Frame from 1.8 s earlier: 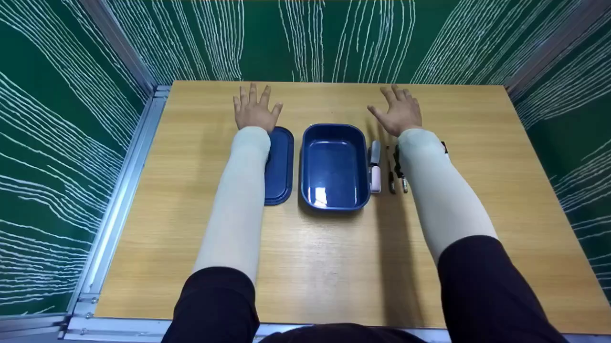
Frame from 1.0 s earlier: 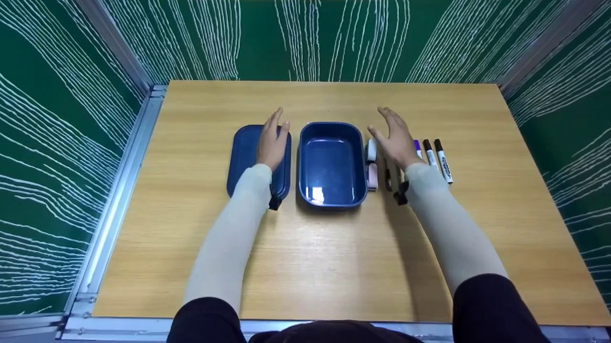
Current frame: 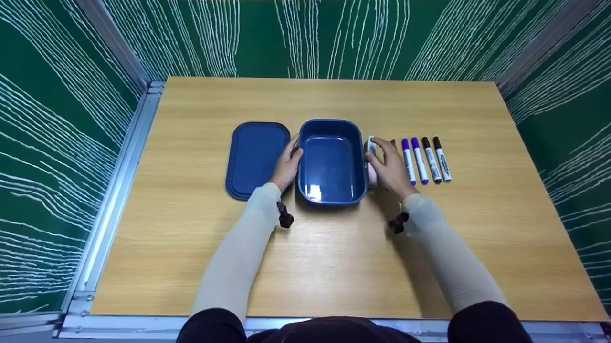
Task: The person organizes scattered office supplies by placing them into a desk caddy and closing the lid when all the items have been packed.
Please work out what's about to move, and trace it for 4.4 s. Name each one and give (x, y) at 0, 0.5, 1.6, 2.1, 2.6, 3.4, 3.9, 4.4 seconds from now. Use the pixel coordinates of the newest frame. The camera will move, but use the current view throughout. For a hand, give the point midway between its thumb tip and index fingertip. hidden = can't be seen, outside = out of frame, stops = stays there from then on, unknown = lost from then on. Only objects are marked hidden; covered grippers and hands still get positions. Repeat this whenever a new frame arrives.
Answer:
right hand: (381, 144) (380, 157) (377, 169) (380, 171) (380, 172) (382, 174) (385, 167) (386, 161)

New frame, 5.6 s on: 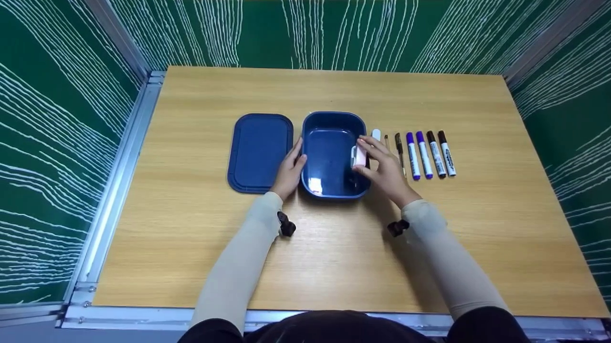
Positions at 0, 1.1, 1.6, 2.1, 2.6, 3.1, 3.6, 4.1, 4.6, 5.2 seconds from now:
small pink stapler: (359, 158) (329, 160) (323, 165) (320, 171) stops
right hand: (368, 152) (338, 154) (331, 160) (328, 168) (323, 170) (323, 172) (323, 173) (322, 169) (365, 129) (390, 122)

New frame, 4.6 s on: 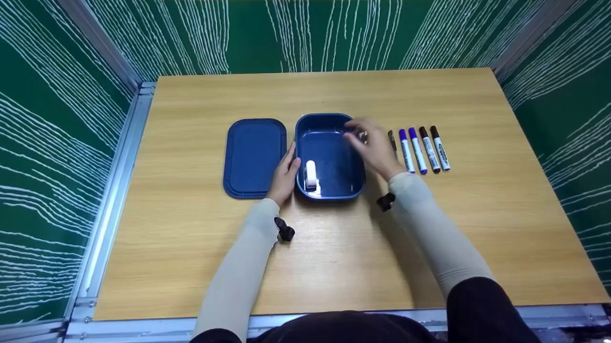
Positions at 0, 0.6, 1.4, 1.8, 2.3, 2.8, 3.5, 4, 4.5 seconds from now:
right hand: (356, 129) (381, 120) (377, 134) (375, 137) stops

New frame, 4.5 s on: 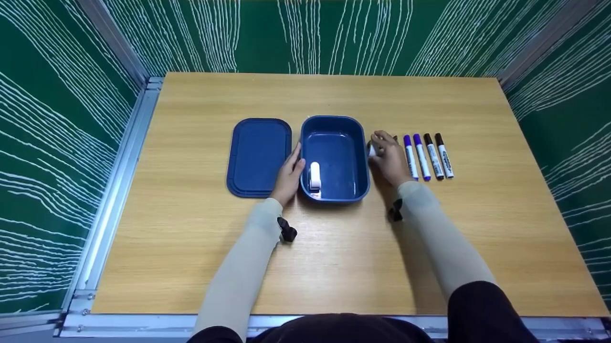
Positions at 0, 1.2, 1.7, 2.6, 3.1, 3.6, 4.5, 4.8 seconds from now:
small pale blue stapler: (372, 149) (374, 140) (376, 133) (366, 129) (356, 126) (340, 126) (323, 126) (321, 127)
right hand: (384, 143) (384, 135) (383, 129) (372, 125) (362, 125) (347, 123) (330, 123) (328, 124)

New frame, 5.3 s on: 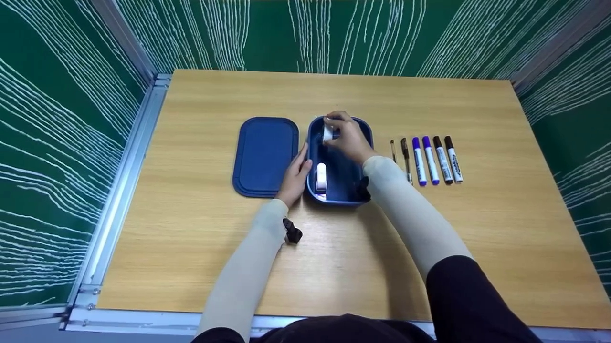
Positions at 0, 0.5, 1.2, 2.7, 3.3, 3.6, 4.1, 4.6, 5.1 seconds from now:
right hand: (335, 128) (332, 133) (331, 139) (401, 108) (407, 136) (405, 145) (402, 152) (401, 154) (398, 148)

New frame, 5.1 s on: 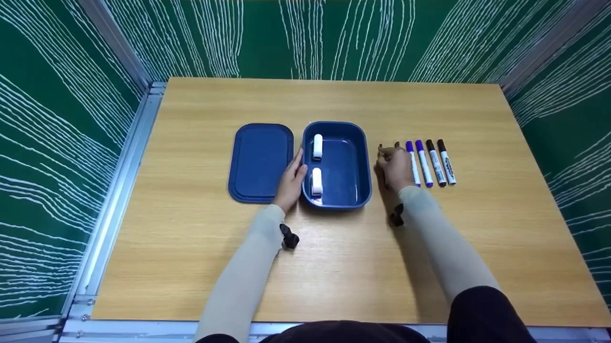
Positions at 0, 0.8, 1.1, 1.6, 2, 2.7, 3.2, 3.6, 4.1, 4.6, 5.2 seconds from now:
thin pen with black grip: (384, 167) (383, 161) (379, 159) (371, 157) (363, 158) (346, 160) (340, 164) (336, 169) (333, 170) (330, 173) (329, 174)
right hand: (392, 152) (390, 144) (386, 142) (380, 141) (370, 141) (353, 146) (348, 149) (343, 153) (341, 157) stops

